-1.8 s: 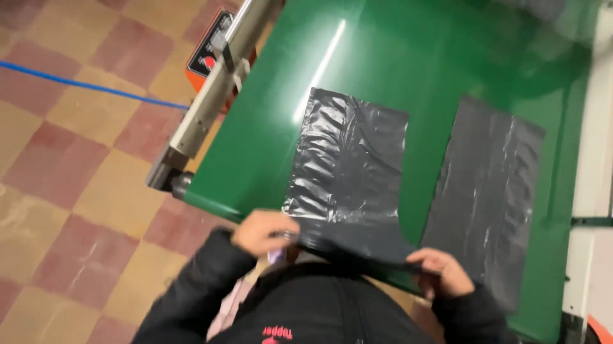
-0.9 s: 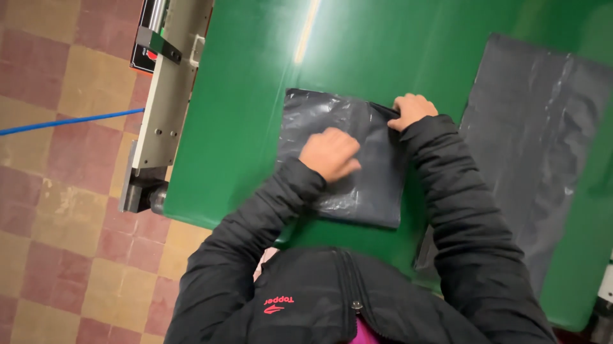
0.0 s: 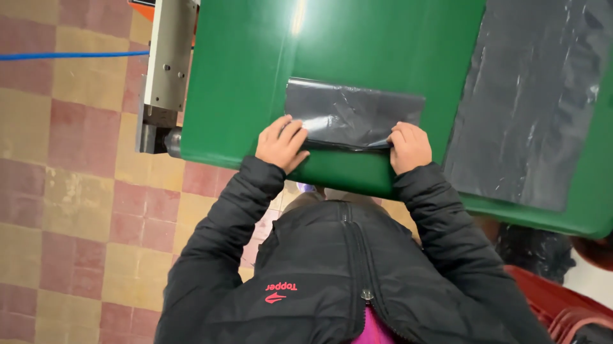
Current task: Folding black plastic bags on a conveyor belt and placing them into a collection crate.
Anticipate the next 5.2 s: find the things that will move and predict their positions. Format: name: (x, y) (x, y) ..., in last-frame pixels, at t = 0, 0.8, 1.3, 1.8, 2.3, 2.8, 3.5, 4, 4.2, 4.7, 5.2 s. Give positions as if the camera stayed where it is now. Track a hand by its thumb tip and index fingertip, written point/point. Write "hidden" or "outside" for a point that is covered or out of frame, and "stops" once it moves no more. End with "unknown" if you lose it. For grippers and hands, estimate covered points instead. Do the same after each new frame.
black plastic bag: (352, 117) (367, 126) (355, 149) (315, 129) stops
black plastic bag: (527, 96) (527, 96) (520, 107) (514, 83) (535, 108) (448, 109) (452, 103) (463, 99) (474, 94) (482, 115) (468, 138)
left hand: (305, 149)/(300, 123) (339, 106)/(340, 119) (338, 122)/(328, 115) (460, 205)/(478, 165) (424, 184)/(422, 175) (416, 46)/(409, 45) (411, 49)/(405, 44) (460, 95)/(461, 83) (387, 50)/(424, 62) (418, 130)/(424, 119) (448, 111)/(436, 132)
right hand: (394, 144)/(389, 140) (374, 152)/(372, 141) (520, 185)/(553, 186) (512, 169)/(540, 165) (576, 202)/(556, 181) (510, 90)/(506, 97) (493, 69)/(505, 52) (515, 59)/(519, 52) (525, 111)/(528, 105) (486, 148)/(486, 127) (459, 172)/(455, 167)

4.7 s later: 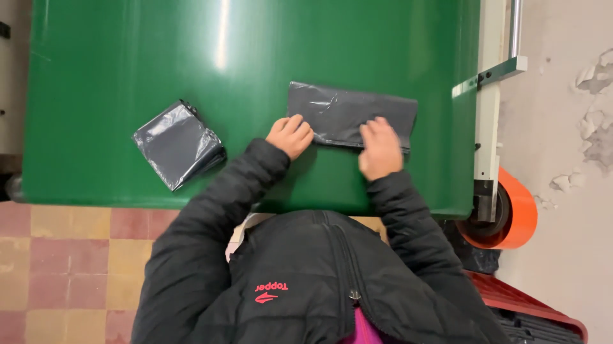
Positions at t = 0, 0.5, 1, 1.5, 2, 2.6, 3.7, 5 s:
black plastic bag: (178, 144) (178, 144) (178, 144) (178, 144) (228, 161) (413, 207) hidden hidden
black plastic bag: (351, 118) (359, 140) (377, 150) (244, 124) (251, 137) (380, 184) hidden hidden
black plastic bag: hidden hidden hidden hidden hidden hidden outside (194, 35)
left hand: (307, 136)/(309, 125) (339, 116)/(334, 136) (365, 137)/(355, 131) (224, 105)/(208, 94) (249, 121)/(234, 104) (360, 164)/(359, 146) (366, 194)/(350, 197) (165, 162)/(166, 152)
right hand: (367, 147)/(362, 129) (362, 171)/(360, 167) (382, 165)/(378, 163) (264, 132)/(270, 114) (261, 143)/(275, 112) (393, 198)/(412, 185) (538, 343)/(583, 339) (273, 150)/(269, 141)

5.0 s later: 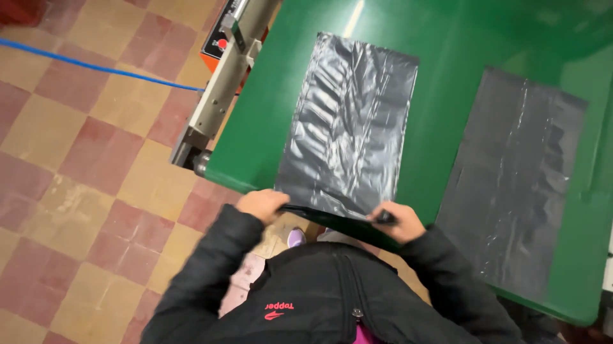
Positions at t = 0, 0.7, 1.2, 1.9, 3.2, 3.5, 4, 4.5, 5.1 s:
black plastic bag: (350, 129) (350, 110) (346, 104) (351, 121) (316, 137) (300, 146) stops
black plastic bag: (512, 182) (512, 182) (512, 182) (512, 182) (512, 182) (487, 165) (476, 147) (454, 162) (439, 167)
left hand: (281, 211)/(284, 203) (303, 57)/(295, 55) (348, 98)/(343, 90) (307, 122)/(293, 100) (294, 124)/(284, 124) (386, 236)/(402, 212) (398, 219)/(404, 209) (424, 129)/(425, 124) (428, 123)/(427, 111)
right hand: (375, 225)/(375, 218) (399, 86)/(410, 79) (380, 84)/(385, 74) (382, 157)/(379, 153) (431, 188)/(439, 180) (501, 253)/(537, 267) (521, 220)/(546, 206) (522, 193)/(505, 186) (475, 147)/(491, 134)

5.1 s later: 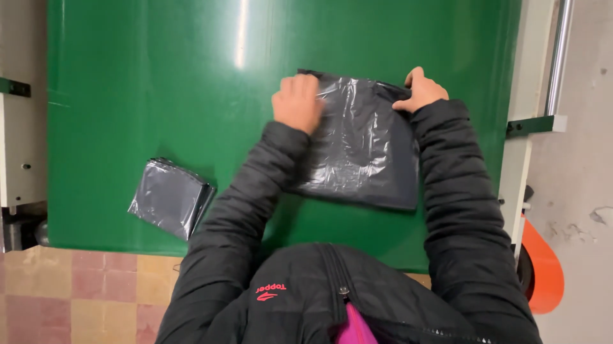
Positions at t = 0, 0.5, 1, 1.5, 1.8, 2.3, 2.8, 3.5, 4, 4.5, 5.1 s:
black plastic bag: (171, 198) (171, 198) (171, 198) (171, 198) (171, 198) (171, 198) (218, 181) (315, 243) (554, 343) (550, 257) hidden
black plastic bag: (356, 141) (355, 149) (362, 155) (379, 158) (387, 164) (315, 154) (230, 156) (319, 239) outside (551, 251) hidden
left hand: (324, 101)/(317, 90) (271, 102)/(312, 100) (308, 167)/(310, 159) (352, 136)/(350, 159) (374, 145)/(365, 134) (293, 162)/(284, 150) (218, 142)/(195, 127) (302, 214)/(313, 209) (385, 250)/(395, 244) (343, 247)/(345, 236) (310, 212)/(293, 204)
right hand: (395, 101)/(411, 78) (399, 169)/(392, 162) (393, 181)/(390, 172) (369, 192)/(367, 183) (391, 181)/(388, 172) (335, 156)/(340, 139) (251, 161)/(258, 145) (319, 209)/(329, 195) outside (547, 261)/(557, 256) (516, 292)/(543, 293)

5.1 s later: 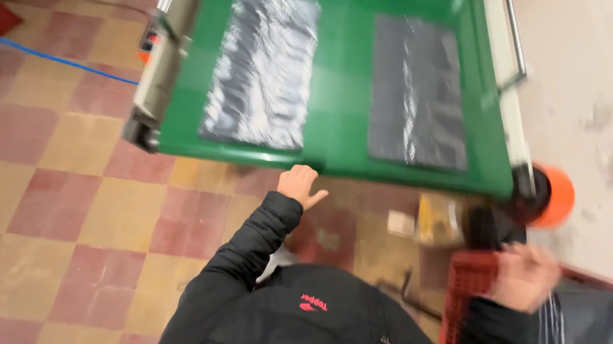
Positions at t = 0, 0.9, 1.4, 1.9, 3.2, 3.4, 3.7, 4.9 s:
black plastic bag: (262, 72) (269, 108) (238, 117) (265, 154) (268, 147) (263, 146) (265, 153) (218, 140)
black plastic bag: (417, 91) (417, 91) (417, 91) (417, 91) (417, 91) (417, 91) (417, 91) (387, 103)
left hand: (325, 191)/(311, 184) (302, 182)/(299, 163) (224, 183)/(224, 173) (233, 122)/(227, 120) (246, 165)/(234, 145) (254, 186)/(251, 168) (278, 192)/(280, 187) (370, 206)/(373, 170)
right hand: (508, 254)/(531, 252) (326, 152)/(337, 134) (359, 175)/(348, 179) (317, 132)/(324, 139) (328, 180)/(322, 175) (321, 182)/(312, 170) (276, 202)/(268, 189) (440, 165)/(459, 159)

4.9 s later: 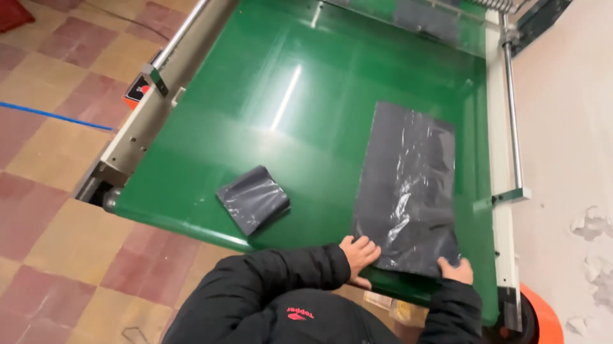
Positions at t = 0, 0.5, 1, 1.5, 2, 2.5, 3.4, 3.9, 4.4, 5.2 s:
black plastic bag: (253, 200) (253, 200) (253, 200) (253, 200) (253, 200) (253, 200) (253, 200) (244, 230) (237, 255) outside
black plastic bag: (407, 191) (403, 170) (375, 184) (370, 160) (385, 199) (388, 217) (267, 253) (208, 233) (194, 249) outside
left hand: (367, 285)/(378, 249) (334, 233)/(336, 226) (352, 160)/(348, 155) (363, 192)/(367, 194) (329, 214)/(323, 190) (362, 247)/(351, 252) (294, 235)/(292, 229) (255, 207)/(244, 191) (255, 240)/(253, 227) outside
right hand: (438, 255)/(457, 253) (461, 281)/(438, 253) (414, 201)/(427, 202) (394, 187)/(399, 182) (397, 254)/(395, 246) (350, 270)/(345, 256) (333, 246)/(335, 246) (272, 236)/(284, 224) (261, 250)/(281, 214) outside

